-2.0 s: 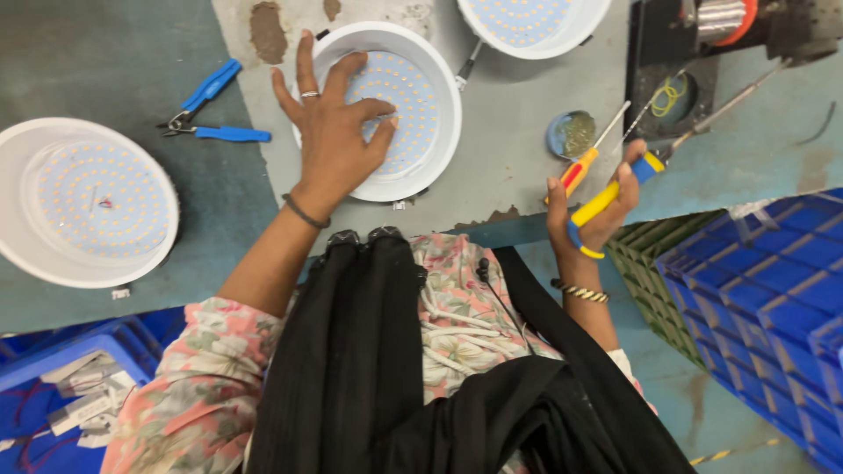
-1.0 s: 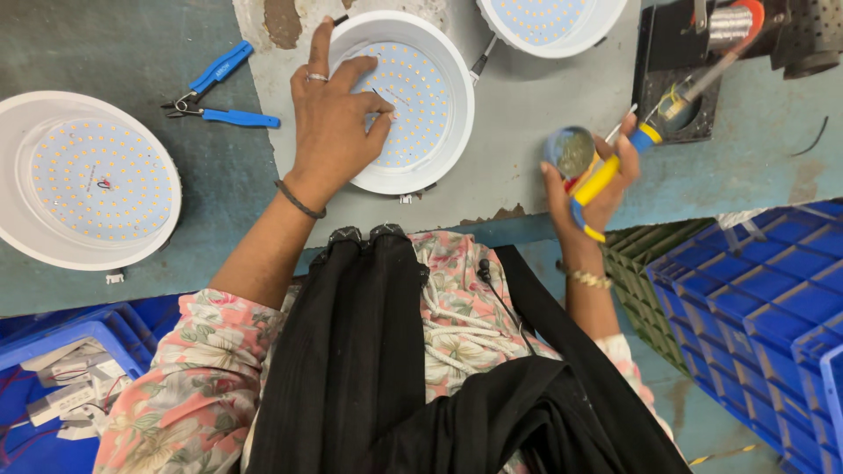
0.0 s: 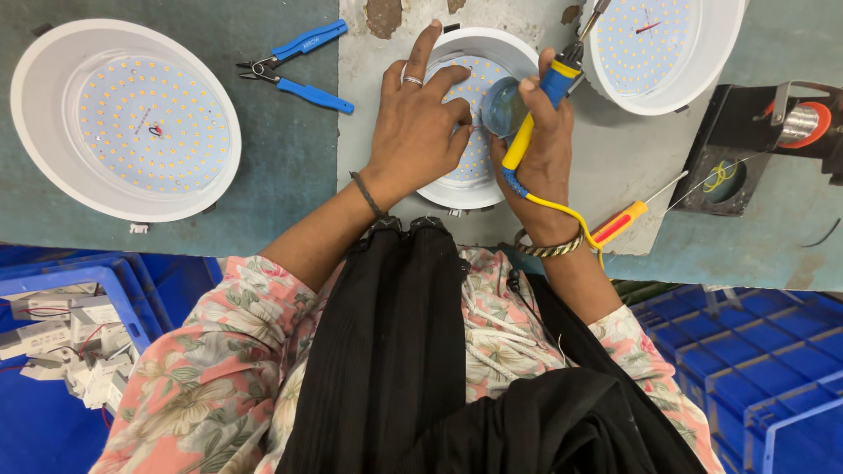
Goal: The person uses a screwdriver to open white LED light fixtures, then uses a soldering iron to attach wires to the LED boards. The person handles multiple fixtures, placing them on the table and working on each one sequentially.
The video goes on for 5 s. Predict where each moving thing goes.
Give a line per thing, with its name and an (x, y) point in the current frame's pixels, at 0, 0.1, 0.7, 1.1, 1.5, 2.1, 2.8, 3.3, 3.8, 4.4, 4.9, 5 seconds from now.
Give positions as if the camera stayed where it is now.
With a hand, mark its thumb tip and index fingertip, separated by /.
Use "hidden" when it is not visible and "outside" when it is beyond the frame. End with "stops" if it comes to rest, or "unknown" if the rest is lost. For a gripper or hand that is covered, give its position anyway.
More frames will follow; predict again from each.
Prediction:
yellow and blue soldering iron: (557, 82) (555, 81) (549, 82) (547, 80) (546, 82) (617, 159) (670, 201) (553, 193) (538, 184) stops
small round blue flux tin: (503, 107) (501, 106) (499, 105) (499, 104) (498, 105) (559, 145) (587, 192) stops
left hand: (463, 129)/(460, 126) (464, 128)/(461, 124) (468, 127)/(464, 121) (468, 124)/(462, 119) (466, 125)/(462, 120) (459, 125)/(454, 121) (451, 117)/(446, 115) stops
right hand: (498, 135)/(525, 90) (498, 133)/(523, 89) (496, 124)/(518, 87) (494, 127)/(517, 86) (496, 130)/(515, 89) (538, 165)/(588, 164) (602, 211)/(659, 202) (564, 201)/(570, 185) (544, 189)/(550, 175) stops

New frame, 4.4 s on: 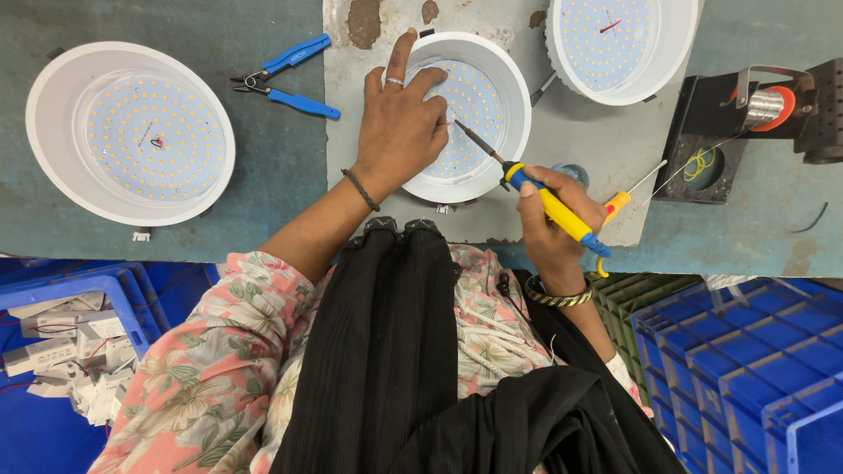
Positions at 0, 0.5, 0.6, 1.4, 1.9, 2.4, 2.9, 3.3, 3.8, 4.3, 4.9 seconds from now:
yellow and blue soldering iron: (520, 178) (516, 175) (516, 174) (593, 193) (696, 221) (656, 223) (656, 224) (663, 221) (612, 184) (641, 186) (535, 139)
small round blue flux tin: (569, 179) (569, 179) (569, 179) (569, 179) (569, 179) (569, 179) (569, 179) (569, 179) (569, 179) (575, 189) (479, 166)
round white LED light fixture: (454, 117) (454, 117) (454, 117) (454, 117) (434, 124) (429, 147) (443, 148) stops
left hand: (437, 124)/(434, 121) (436, 123)/(434, 121) (437, 123)/(434, 121) (434, 121)/(437, 118) (410, 200)/(395, 184) (415, 68)/(449, 51) (420, 169)/(422, 163) (412, 168)/(401, 169) (418, 163)/(427, 151) (438, 175)/(435, 169) (443, 173)/(444, 168)
right hand: (526, 183)/(531, 170) (524, 178)/(528, 166) (523, 178)/(528, 165) (612, 202)/(614, 191) (719, 230)/(717, 224) (670, 247)/(680, 227) (650, 258)/(675, 230) (628, 251)/(665, 228) (528, 208)/(594, 183) (551, 202)/(617, 187) (485, 191)/(501, 154)

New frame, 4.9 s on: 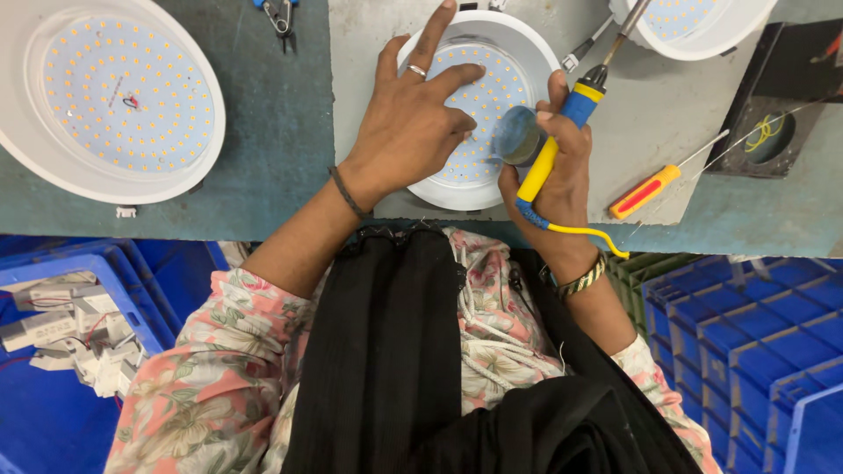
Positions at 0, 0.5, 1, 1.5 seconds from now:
yellow and blue soldering iron: (581, 101) (564, 104) stops
small round blue flux tin: (518, 136) (500, 138) (497, 135) (507, 126)
right hand: (513, 161)/(541, 120) (494, 169)/(528, 119) (491, 167)/(521, 121) (505, 156)/(520, 119)

